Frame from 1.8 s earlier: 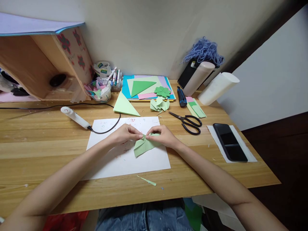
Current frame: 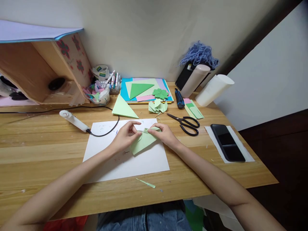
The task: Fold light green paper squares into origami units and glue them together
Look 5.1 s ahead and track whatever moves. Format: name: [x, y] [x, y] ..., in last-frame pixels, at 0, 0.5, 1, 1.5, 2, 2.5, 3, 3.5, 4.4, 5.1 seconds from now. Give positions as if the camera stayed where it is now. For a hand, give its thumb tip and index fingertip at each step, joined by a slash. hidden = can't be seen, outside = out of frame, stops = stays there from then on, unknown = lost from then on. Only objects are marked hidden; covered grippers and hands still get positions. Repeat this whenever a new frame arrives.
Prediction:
light green folded origami unit: [144, 141] [148, 145] [146, 147] [145, 142] [144, 143] [144, 144] [145, 148] [143, 147] [138, 125] [140, 127]
left hand: [142, 133]/[141, 125] [146, 136]/[146, 140] [142, 133]/[144, 137] [145, 134]/[143, 134] [145, 136]/[144, 134] [145, 134]/[144, 133] [147, 139]/[146, 132] [145, 137]/[144, 131] [134, 126]/[131, 120] [140, 128]/[140, 125]
right hand: [149, 131]/[149, 133] [148, 132]/[147, 131] [150, 136]/[142, 134] [152, 130]/[145, 129] [147, 135]/[152, 137] [146, 135]/[152, 136] [143, 135]/[146, 138] [147, 134]/[157, 140] [149, 127]/[150, 127] [146, 143]/[145, 125]

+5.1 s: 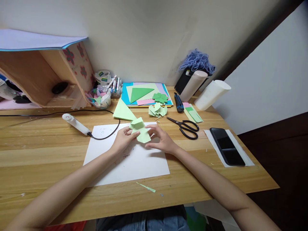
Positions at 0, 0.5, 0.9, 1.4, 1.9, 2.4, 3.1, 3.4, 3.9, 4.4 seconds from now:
left hand: [140, 132]/[140, 128] [143, 135]/[143, 136] [144, 137]/[145, 133] [145, 138]/[145, 136] [146, 137]/[145, 137] [146, 139]/[146, 137] [147, 141]/[146, 137] [147, 140]/[145, 138] [146, 139]/[144, 135] [147, 140]/[145, 134]
right hand: [146, 146]/[145, 129] [146, 138]/[146, 138] [145, 145]/[143, 139] [143, 141]/[144, 139] [144, 140]/[148, 138] [147, 135]/[151, 132] [147, 136]/[149, 131] [147, 136]/[149, 131] [145, 143]/[146, 135] [149, 141]/[148, 135]

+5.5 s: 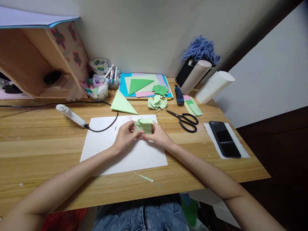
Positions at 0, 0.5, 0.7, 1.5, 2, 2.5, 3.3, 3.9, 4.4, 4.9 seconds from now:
light green folded origami unit: [144, 126] [142, 125] [144, 126] [145, 131] [142, 130] [142, 130] [140, 133] [140, 133] [139, 129] [141, 132]
left hand: [143, 132]/[141, 128] [142, 130]/[138, 126] [144, 131]/[140, 127] [143, 132]/[142, 135] [141, 126]/[139, 130] [143, 133]/[140, 131] [141, 131]/[140, 133] [142, 135]/[138, 134] [141, 132]/[140, 126] [143, 135]/[143, 125]
right hand: [143, 136]/[142, 125] [144, 135]/[144, 133] [144, 136]/[142, 135] [149, 123]/[147, 124] [147, 128]/[148, 129] [145, 128]/[148, 131] [145, 131]/[146, 129] [145, 131]/[147, 127] [142, 130]/[143, 134] [143, 130]/[145, 134]

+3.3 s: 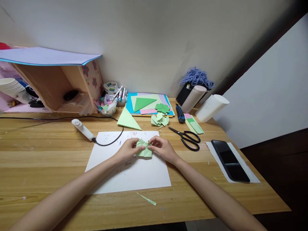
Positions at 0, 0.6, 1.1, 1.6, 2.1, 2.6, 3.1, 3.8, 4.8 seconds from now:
light green folded origami unit: [144, 148] [144, 148] [143, 144] [145, 148] [145, 148] [141, 149] [123, 140] [147, 116] [147, 116]
light green paper square with diagonal crease: [128, 120] [128, 120] [128, 120] [128, 120] [128, 120] [128, 120] [128, 120] [126, 120] [148, 130]
left hand: [145, 147]/[144, 149] [146, 150]/[142, 150] [145, 147]/[144, 141] [147, 151]/[147, 140] [147, 151]/[148, 140] [141, 143]/[139, 149] [120, 137]/[119, 139] [125, 130]/[129, 129] [133, 129]/[136, 128]
right hand: [149, 147]/[150, 145] [149, 147]/[151, 142] [146, 146]/[146, 150] [147, 146]/[149, 150] [149, 143]/[151, 153] [147, 142]/[146, 149] [126, 138]/[126, 137] [134, 129]/[135, 125] [161, 141]/[160, 133]

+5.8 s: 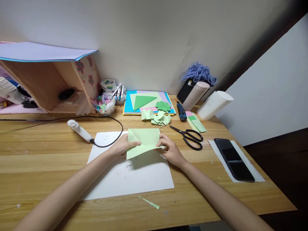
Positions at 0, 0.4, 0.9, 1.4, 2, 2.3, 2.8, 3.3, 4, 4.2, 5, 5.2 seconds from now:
light green paper square with diagonal crease: [143, 142] [145, 148] [147, 143] [149, 140] [149, 143] [150, 143] [150, 143] [150, 144] [149, 149] [147, 156] stops
left hand: [141, 143]/[142, 138] [142, 150]/[143, 140] [141, 145]/[145, 141] [146, 144]/[145, 137] [146, 143]/[148, 141] [145, 142]/[146, 142] [145, 142]/[146, 142] [146, 143]/[146, 143] [145, 151]/[145, 146] [149, 149]/[143, 154] [148, 146]/[144, 153] [147, 142]/[143, 151]
right hand: [155, 150]/[156, 150] [153, 156]/[149, 150] [156, 147]/[151, 147] [156, 143]/[154, 143] [157, 143]/[159, 143] [161, 138]/[162, 138] [161, 139]/[166, 142] [161, 139]/[166, 143] [158, 142]/[163, 146] [154, 146]/[159, 150] [157, 142]/[159, 148] [156, 145]/[155, 148]

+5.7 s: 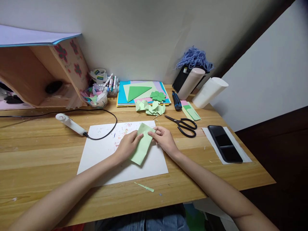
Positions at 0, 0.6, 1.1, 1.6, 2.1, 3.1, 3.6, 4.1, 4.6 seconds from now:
light green paper square with diagonal crease: [142, 144] [143, 143] [140, 142] [142, 127] [142, 127] [138, 132] [139, 144] [136, 146] [137, 149]
left hand: [142, 134]/[141, 141] [140, 134]/[140, 140] [143, 138]/[140, 139] [144, 132]/[143, 131] [140, 132]/[140, 133] [134, 127]/[138, 123] [142, 134]/[142, 134] [141, 135]/[140, 135] [142, 137]/[141, 138]
right hand: [149, 133]/[152, 134] [145, 140]/[145, 137] [151, 133]/[153, 136] [155, 131]/[157, 134] [149, 134]/[150, 135] [155, 137]/[145, 134] [148, 136]/[148, 128] [149, 136]/[149, 133] [149, 136]/[149, 132]

